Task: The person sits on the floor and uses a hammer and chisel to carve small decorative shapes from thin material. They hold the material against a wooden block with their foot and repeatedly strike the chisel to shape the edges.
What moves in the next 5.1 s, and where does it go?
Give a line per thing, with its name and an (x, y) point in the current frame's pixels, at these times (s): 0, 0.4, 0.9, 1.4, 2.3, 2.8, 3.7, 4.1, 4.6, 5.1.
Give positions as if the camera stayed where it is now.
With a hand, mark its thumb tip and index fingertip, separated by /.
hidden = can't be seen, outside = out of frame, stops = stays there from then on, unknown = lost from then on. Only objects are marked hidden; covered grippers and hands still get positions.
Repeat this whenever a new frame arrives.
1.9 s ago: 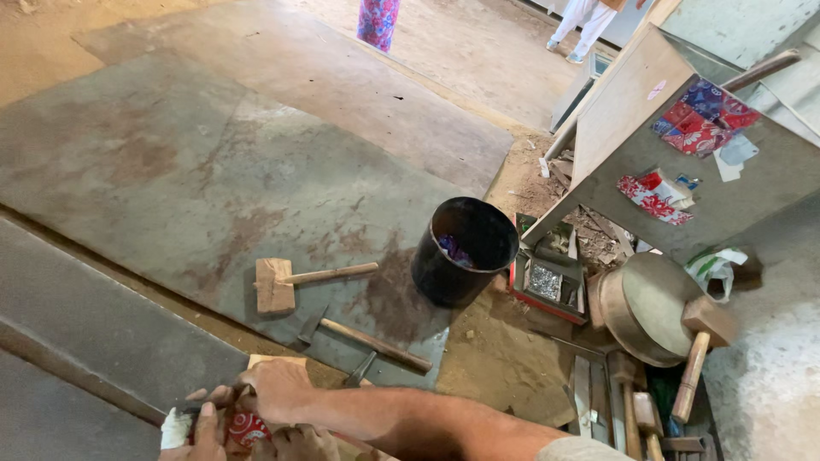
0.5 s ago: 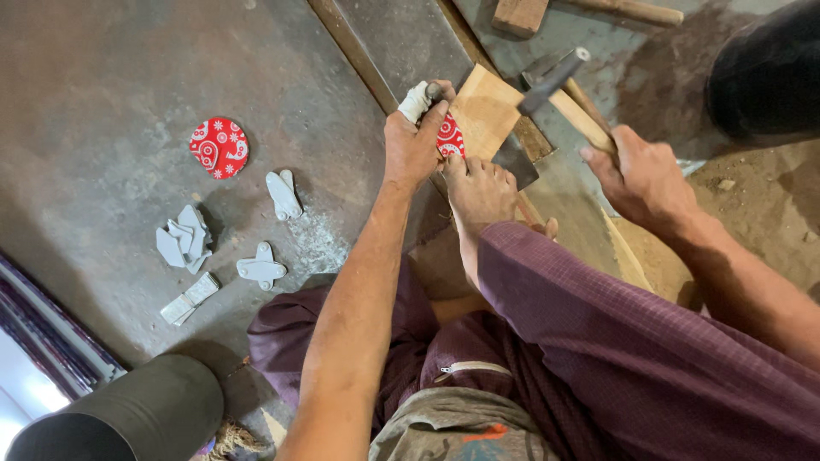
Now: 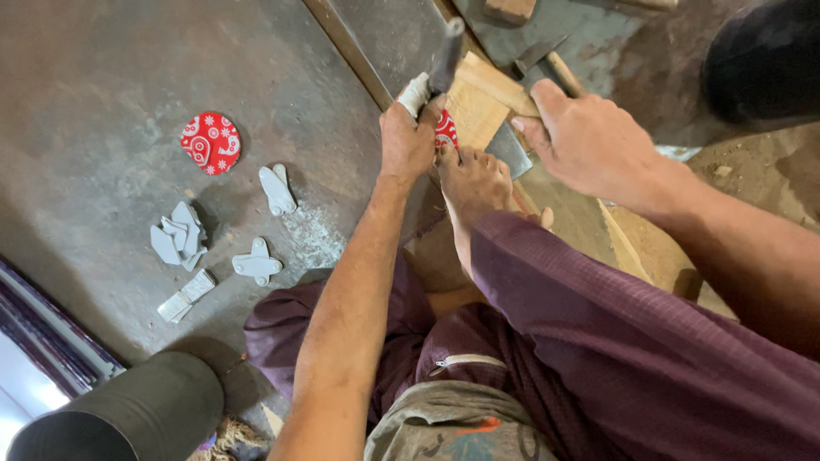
metal hammer with wooden handle: (497, 87) (516, 67) (502, 84) (494, 108) (523, 95) (506, 120) (535, 92) (637, 97) (612, 114) (599, 123)
small steel chisel: (432, 97) (437, 94) (442, 98) (443, 106) (453, 109) (451, 113) (440, 109) (445, 121) (446, 126) (448, 128)
left hand: (440, 97)/(438, 79) (440, 103)/(442, 89) (444, 109)/(444, 89) (448, 113)/(451, 97) (453, 122)/(455, 105) (456, 123)/(459, 105) (443, 122)/(442, 106) (446, 130)/(445, 115) (446, 136)/(446, 118) (447, 139)/(449, 119)
right hand: (524, 114)/(552, 115) (521, 102)/(549, 104) (516, 117)/(545, 117) (524, 131)/(555, 132) (531, 137)/(555, 140) (536, 151)/(559, 147) (554, 147)/(569, 145) (577, 146)/(579, 135) (540, 162)/(559, 161) (541, 165)/(555, 169)

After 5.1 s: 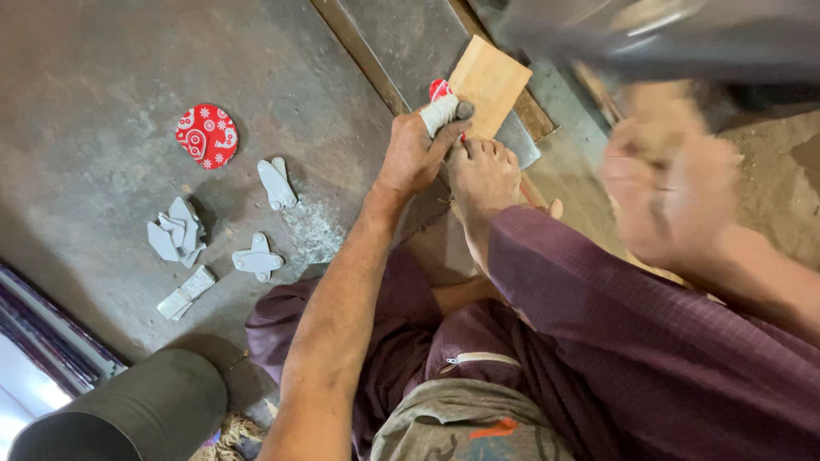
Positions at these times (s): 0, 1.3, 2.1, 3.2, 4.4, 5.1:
metal hammer with wooden handle: (660, 96) (598, 87) (748, 99) (556, 65) (553, 144) (553, 144)
small steel chisel: (463, 111) (464, 119) (458, 114) (425, 80) (240, 162) hidden
red patterned oval cutout with grey back: (441, 92) (441, 92) (441, 92) (441, 92) (255, 163) (274, 165)
left hand: (462, 123)/(464, 101) (464, 131)/(467, 116) (456, 125)/(459, 108) (442, 83)/(437, 72) (261, 164)/(250, 155) (255, 237)/(244, 221)
right hand: (577, 150)/(592, 154) (606, 163)/(616, 151) (472, 204)/(476, 133) (572, 117)/(583, 130) (450, 173)/(456, 173) (456, 179)/(459, 183)

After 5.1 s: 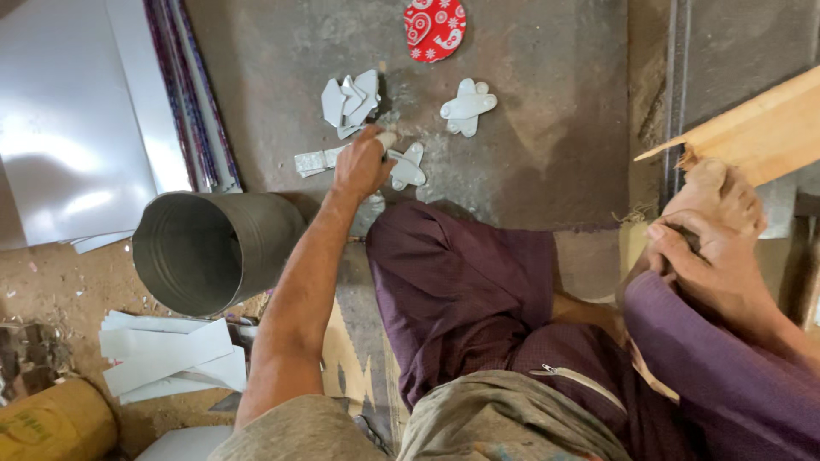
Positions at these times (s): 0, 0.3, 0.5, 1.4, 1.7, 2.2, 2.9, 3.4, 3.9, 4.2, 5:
metal hammer with wooden handle: (807, 256) (807, 256) (807, 256) (807, 256) (807, 256) (807, 256) (807, 256) (807, 256) (807, 256) (807, 256) (795, 277)
small steel chisel: hidden hidden hidden hidden hidden hidden hidden hidden hidden (649, 98) (715, 85)
purple patterned oval cutout with grey back: (405, 168) (407, 169) (398, 170) (779, 165) outside outside outside (748, 118) (728, 141) (711, 144) (713, 150)
splintered light wooden board: (758, 133) (758, 133) (758, 133) (758, 133) (756, 130) (718, 69) (795, 125) outside stops
left hand: (393, 161)/(393, 140) (400, 176)/(401, 157) (396, 181)/(397, 160) (690, 178)/(687, 150) (726, 161)/(694, 117) (686, 93)/(672, 83) (660, 152)/(670, 101) (696, 122)/(698, 103) (675, 149)/(671, 126) (691, 55)/(665, 78) (715, 106)/(731, 90)
right hand: (657, 235)/(650, 238) (659, 237)/(656, 235) (657, 238)/(651, 239) (783, 183)/(762, 179) outside outside outside (733, 96)/(724, 86) (700, 119)/(701, 101) (710, 120)/(708, 103) (778, 235)/(811, 257)

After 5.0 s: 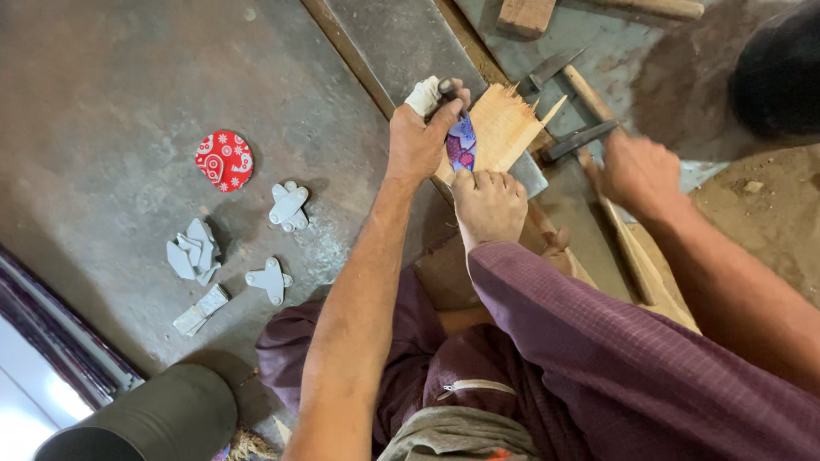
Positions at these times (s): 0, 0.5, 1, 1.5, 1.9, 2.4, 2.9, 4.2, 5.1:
metal hammer with wooden handle: (602, 190) (616, 131) (665, 59) (633, 61) (608, 54) (638, 52) (648, 53) (588, 102) (666, 105)
small steel chisel: (446, 91) (461, 93) (464, 97) (464, 96) (466, 95) (468, 99) (471, 103) (469, 115) (476, 118)
left hand: (458, 105)/(459, 88) (467, 105)/(469, 87) (469, 109)/(472, 89) (469, 108)/(472, 91) (469, 106)/(472, 89) (470, 110)/(473, 96) (473, 114)/(473, 93) (472, 128)/(472, 110) (474, 133)/(478, 114)
right hand: (582, 159)/(615, 160) (628, 162)/(652, 166) (643, 108)/(667, 109) (618, 102)/(637, 113) (617, 106)/(633, 112) (639, 112)/(649, 107) (627, 115)/(645, 121) (602, 153)/(626, 159) (610, 150)/(624, 171)

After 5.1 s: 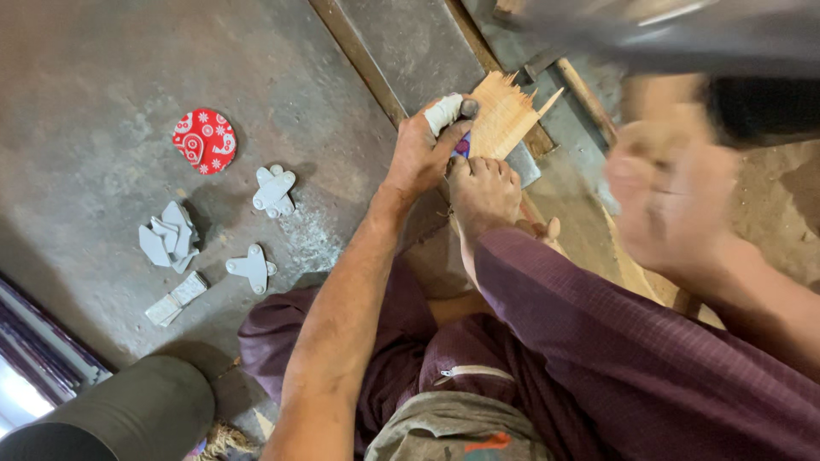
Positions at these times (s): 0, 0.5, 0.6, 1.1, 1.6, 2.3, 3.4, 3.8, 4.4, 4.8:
metal hammer with wooden handle: (666, 102) (655, 106) (537, 139) (540, 143) (541, 143) (755, 108) (708, 198) (642, 144) (611, 248) (611, 248)
small steel chisel: (468, 110) (473, 114) (467, 120) (471, 123) (475, 125) (481, 129) (484, 139) (436, 100) (416, 89) (438, 143)
purple patterned oval cutout with grey back: (461, 146) (461, 146) (461, 146) (461, 146) (461, 146) (461, 146) (461, 146) (461, 146) (471, 95) (464, 126)
left hand: (464, 126)/(470, 106) (469, 131)/(473, 110) (471, 130)/(470, 109) (473, 137)/(478, 114) (476, 138)/(482, 116) (477, 144)/(484, 127) (481, 154)/(486, 134) (470, 103)/(462, 107) (452, 85)/(445, 79) (449, 148)/(436, 146)
right hand: (603, 146)/(614, 168) (608, 161)/(615, 162) (560, 172)/(583, 162) (577, 179)/(601, 175) (578, 177)/(600, 184) (690, 180)/(677, 191) (674, 188)/(658, 178) (639, 177)/(645, 197) (504, 110)/(494, 101) (465, 104)/(460, 97)

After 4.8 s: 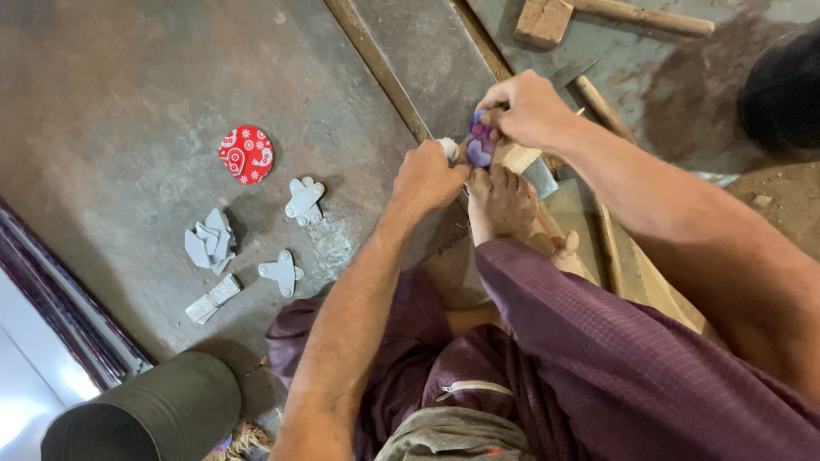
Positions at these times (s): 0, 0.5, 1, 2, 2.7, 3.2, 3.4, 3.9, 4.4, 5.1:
metal hammer with wooden handle: (607, 243) (607, 243) (607, 243) (651, 63) (544, 112) (548, 118) (675, 61) (694, 82) (697, 95) (553, 145)
small steel chisel: (459, 156) (442, 91) (454, 102) (482, 109) (482, 115) (488, 118) (491, 115) (495, 119) (499, 124) (499, 132)
purple patterned oval cutout with grey back: (480, 138) (477, 145) (480, 156) stops
left hand: (469, 161)/(457, 159) (451, 105)/(448, 86) (464, 111)/(465, 96) (485, 119)/(489, 102) (485, 125)/(489, 105) (492, 124)/(491, 103) (489, 129)/(496, 113) (494, 133)/(496, 112) (496, 135)/(501, 118) (501, 143)/(507, 122)
right hand: (485, 119)/(480, 113) (479, 123)/(483, 115) (582, 145)/(601, 147) (631, 107)/(647, 116) (561, 142)/(586, 153) (570, 148)/(591, 160) (662, 124)/(658, 127) (676, 144)/(664, 127) (677, 160)/(664, 152) (571, 176)/(605, 180)

